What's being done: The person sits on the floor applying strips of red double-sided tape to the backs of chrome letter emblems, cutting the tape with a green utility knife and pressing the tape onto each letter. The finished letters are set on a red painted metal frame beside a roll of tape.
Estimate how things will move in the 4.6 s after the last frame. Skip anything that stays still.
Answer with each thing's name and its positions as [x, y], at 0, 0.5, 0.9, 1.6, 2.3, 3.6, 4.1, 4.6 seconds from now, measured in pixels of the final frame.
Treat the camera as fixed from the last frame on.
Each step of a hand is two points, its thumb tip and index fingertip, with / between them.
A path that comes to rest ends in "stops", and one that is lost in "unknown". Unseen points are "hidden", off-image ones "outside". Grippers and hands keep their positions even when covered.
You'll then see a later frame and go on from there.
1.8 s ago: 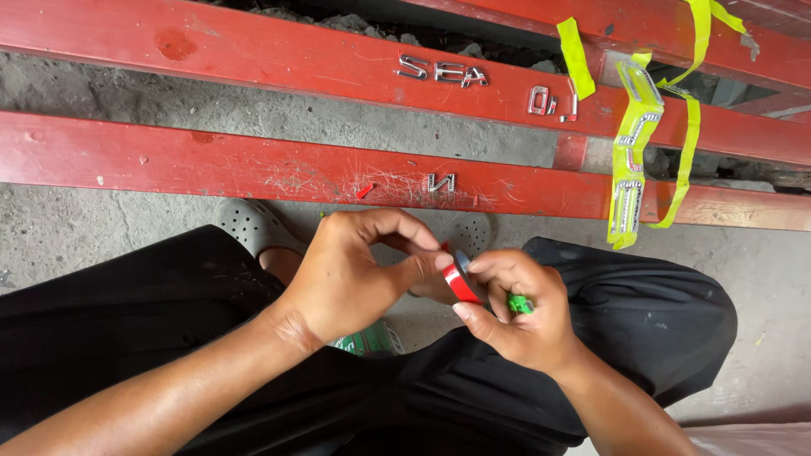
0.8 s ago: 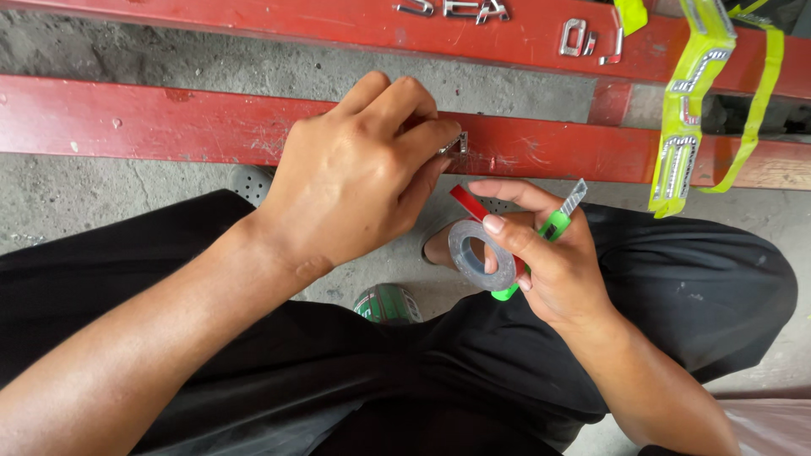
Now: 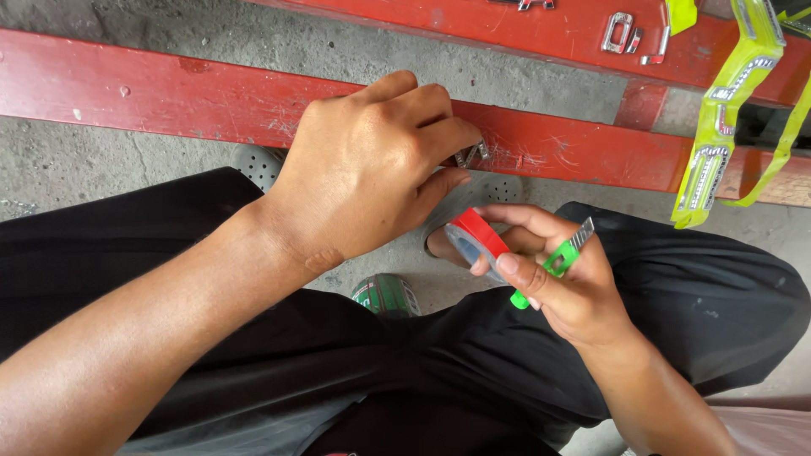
roll of red double-sided tape: [478, 243] [476, 218] [483, 221] [469, 229] [473, 226] [469, 237] stops
green utility knife: [558, 261] [554, 240] [553, 256] [542, 225] [543, 214] [527, 212] stops
left hand: [458, 179]/[460, 150] [444, 167]/[454, 151] [441, 200]/[450, 168] [442, 171]/[439, 157] [439, 155]/[448, 142] [439, 155]/[431, 149] stops
right hand: [507, 264]/[482, 219] [504, 225]/[497, 180] [502, 244]/[496, 197] [482, 202]/[477, 200] [483, 189]/[478, 195] [480, 202]/[471, 201] stops

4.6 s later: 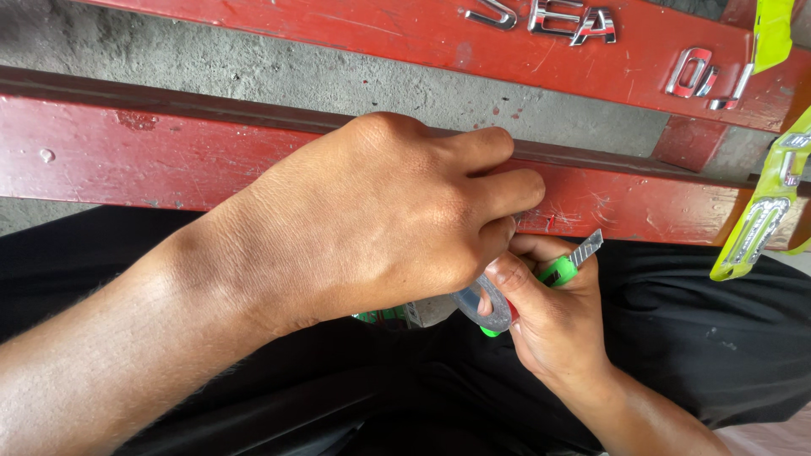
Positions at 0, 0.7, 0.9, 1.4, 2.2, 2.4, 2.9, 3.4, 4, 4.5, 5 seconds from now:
roll of red double-sided tape: [484, 300] [483, 301] [485, 308] [481, 304] [479, 305] [477, 305] [478, 304] [479, 305] [483, 294] [502, 318] [546, 377]
green utility knife: [551, 276] [552, 270] [553, 266] [553, 277] [551, 276] [551, 278] [551, 276] [552, 275] [553, 272] [590, 310] [652, 385]
chrome letter N: hidden hidden hidden hidden hidden hidden hidden hidden hidden [550, 284] outside
left hand: [468, 248]/[459, 233] [464, 235]/[457, 223] [463, 239]/[458, 224] [458, 238]/[441, 230] [458, 237]/[444, 225] [461, 238]/[446, 224] [464, 240]/[450, 224] [456, 235]/[443, 223] [472, 251]/[483, 225] [506, 334]/[523, 296] outside
right hand: [497, 262]/[488, 255] [506, 256]/[497, 266] [521, 256]/[502, 256] [506, 259]/[497, 266] [505, 262]/[497, 263] [505, 260]/[497, 261] [504, 261]/[497, 265] [504, 259]/[497, 262] [495, 254]/[487, 252] [524, 292]/[521, 288] [577, 365]/[591, 339]

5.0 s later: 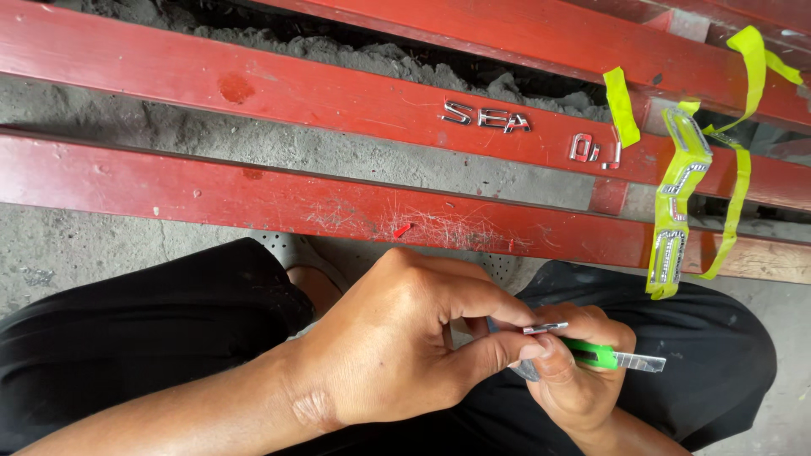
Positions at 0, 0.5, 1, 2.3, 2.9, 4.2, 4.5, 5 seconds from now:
roll of red double-sided tape: [517, 355] [516, 350] [495, 304] [521, 206] [536, 211] stops
green utility knife: [596, 356] [594, 359] [568, 310] [576, 279] [538, 319] [503, 277] stops
chrome letter N: [545, 328] [538, 323] [514, 257] [493, 254] [496, 251] [488, 265] stops
left hand: [527, 353]/[534, 329] [519, 346]/[533, 329] [491, 277]/[496, 268] [477, 273]/[481, 262] [482, 261]/[485, 242] [482, 264]/[468, 261] [479, 266]/[469, 260] [467, 267]/[463, 262]
right hand: [541, 348]/[549, 328] [529, 337]/[524, 327] [505, 286]/[497, 274] [513, 260]/[537, 221] [531, 328]/[530, 288] [503, 306]/[517, 263] stops

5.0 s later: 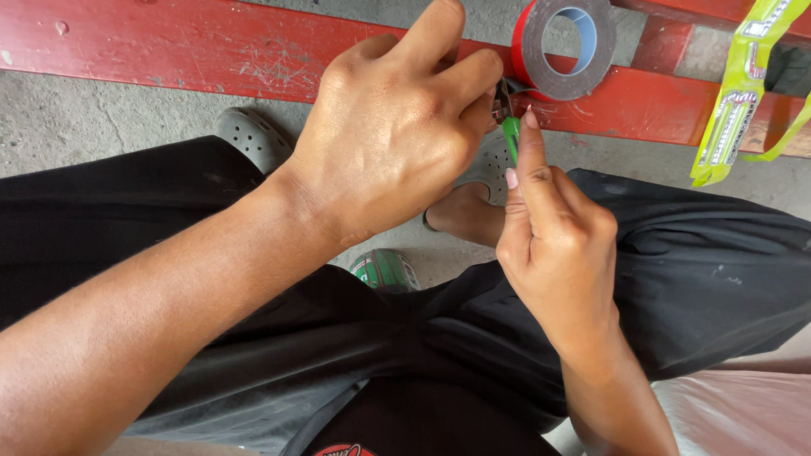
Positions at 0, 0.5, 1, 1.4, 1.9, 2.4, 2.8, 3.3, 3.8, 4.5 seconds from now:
roll of red double-sided tape: [565, 44] [565, 44] [565, 44] [565, 44] [549, 49] [629, 81] [533, 211] [493, 192] [488, 201] [493, 170]
green utility knife: [512, 134] [510, 138] [509, 142] [548, 197] [598, 89] [708, 134] [641, 234] [565, 189] [570, 190] [563, 68]
chrome letter N: [498, 104] [499, 103] [499, 110] [500, 118] [497, 119] [515, 110] [458, 105] [463, 86] [469, 62] [469, 76]
left hand: [466, 112]/[461, 104] [446, 114]/[447, 113] [459, 115]/[443, 120] [479, 119]/[467, 115] [484, 131]/[485, 103] [495, 124]/[486, 112] [446, 87]/[457, 89] [478, 125]/[504, 94] [478, 156]/[516, 115] [427, 93]/[439, 70]
right hand: [515, 174]/[527, 113] [512, 175]/[525, 118] [511, 183]/[520, 124] [554, 229]/[576, 177] [549, 114]/[590, 52] [617, 145]/[660, 111] [547, 251]/[565, 220] [502, 231]/[505, 202] [485, 224]/[509, 151] [499, 116]/[493, 102]

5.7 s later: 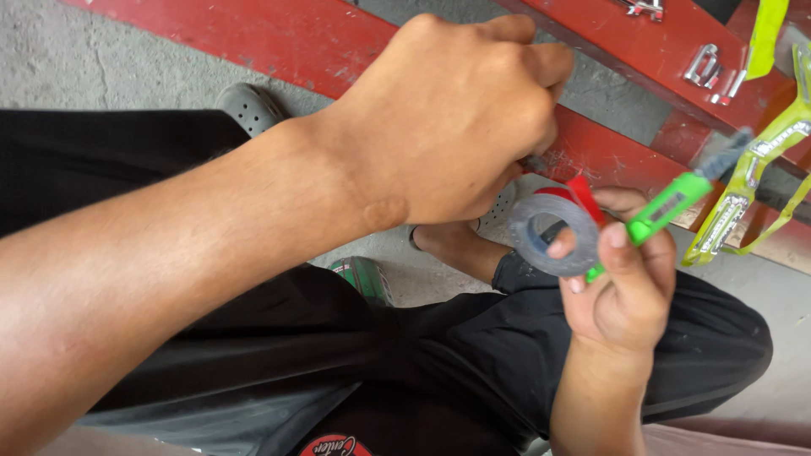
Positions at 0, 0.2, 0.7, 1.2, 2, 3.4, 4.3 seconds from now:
roll of red double-sided tape: [555, 232] [542, 231] [535, 224] [532, 226] [526, 223] [500, 231] [502, 229]
green utility knife: [663, 209] [648, 215] [638, 206] [629, 196] [633, 196] [567, 221] [560, 231]
chrome letter N: [545, 155] [545, 155] [548, 160] [537, 165] [544, 161] [559, 169] [561, 174]
left hand: [495, 156]/[507, 145] [494, 148]/[508, 135] [492, 147]/[501, 122] [496, 163]/[505, 136] [528, 161]/[520, 142] [540, 174]/[561, 158] [541, 179]/[564, 161]
right hand: [615, 235]/[591, 204] [594, 236]/[589, 208] [587, 203]/[581, 186] [577, 193]/[570, 179] [578, 190]/[567, 173] [520, 221]/[516, 206] [512, 224]/[514, 207]

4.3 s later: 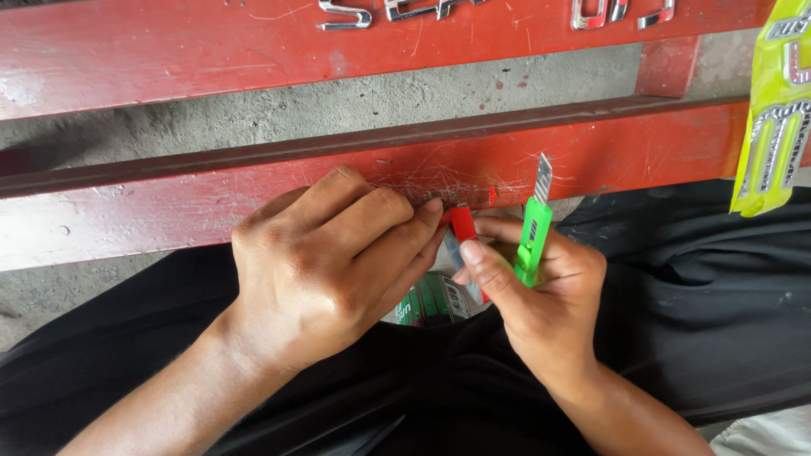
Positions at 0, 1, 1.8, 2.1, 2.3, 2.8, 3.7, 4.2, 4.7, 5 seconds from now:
green utility knife: [533, 234] [510, 245] [507, 245] [507, 243] [507, 245] [505, 243] [492, 245] [487, 247] [488, 245] [519, 252]
left hand: [429, 228]/[432, 207] [439, 227]/[440, 210] [437, 221]/[438, 207] [438, 221]/[438, 207] [441, 220]/[442, 203] [442, 230]/[442, 199] [449, 209]/[441, 197] [450, 204]/[444, 193] [444, 219]/[446, 187] [438, 234]/[437, 211]
right hand: [470, 250]/[472, 225] [460, 252]/[475, 222] [458, 252]/[472, 220] [457, 253]/[472, 222] [458, 252]/[471, 221] [458, 251]/[465, 221] [453, 253]/[462, 229] [452, 254]/[459, 226] [450, 255]/[459, 228] [468, 266]/[475, 229]

